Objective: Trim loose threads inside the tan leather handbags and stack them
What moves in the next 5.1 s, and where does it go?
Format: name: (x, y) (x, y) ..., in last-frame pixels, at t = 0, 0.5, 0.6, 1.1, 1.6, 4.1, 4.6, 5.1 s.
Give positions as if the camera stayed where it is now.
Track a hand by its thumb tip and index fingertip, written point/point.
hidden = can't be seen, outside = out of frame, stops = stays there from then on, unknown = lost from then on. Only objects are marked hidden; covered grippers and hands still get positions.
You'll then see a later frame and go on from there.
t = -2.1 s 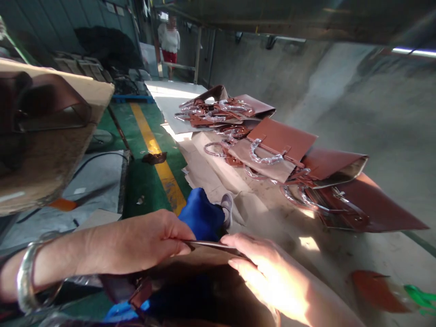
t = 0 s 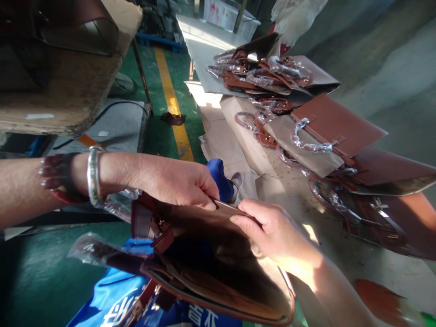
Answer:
brown leather handbag with plastic-wrapped handles: (211, 259) (213, 248) (215, 247) (216, 247) (210, 246) hidden (205, 270) (192, 237)
left hand: (213, 212)/(204, 223) (217, 204)/(212, 219) (222, 206)/(213, 220) (243, 213)/(232, 224) (238, 216)/(229, 228) unknown
right hand: (235, 214)/(252, 229) (234, 208)/(252, 225) (233, 207)/(252, 223) (249, 215)/(252, 226) (251, 218)/(256, 235) unknown

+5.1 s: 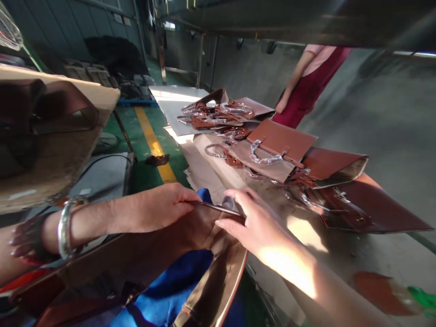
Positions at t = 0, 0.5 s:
right hand: (221, 219)/(223, 201) (206, 213)/(217, 221)

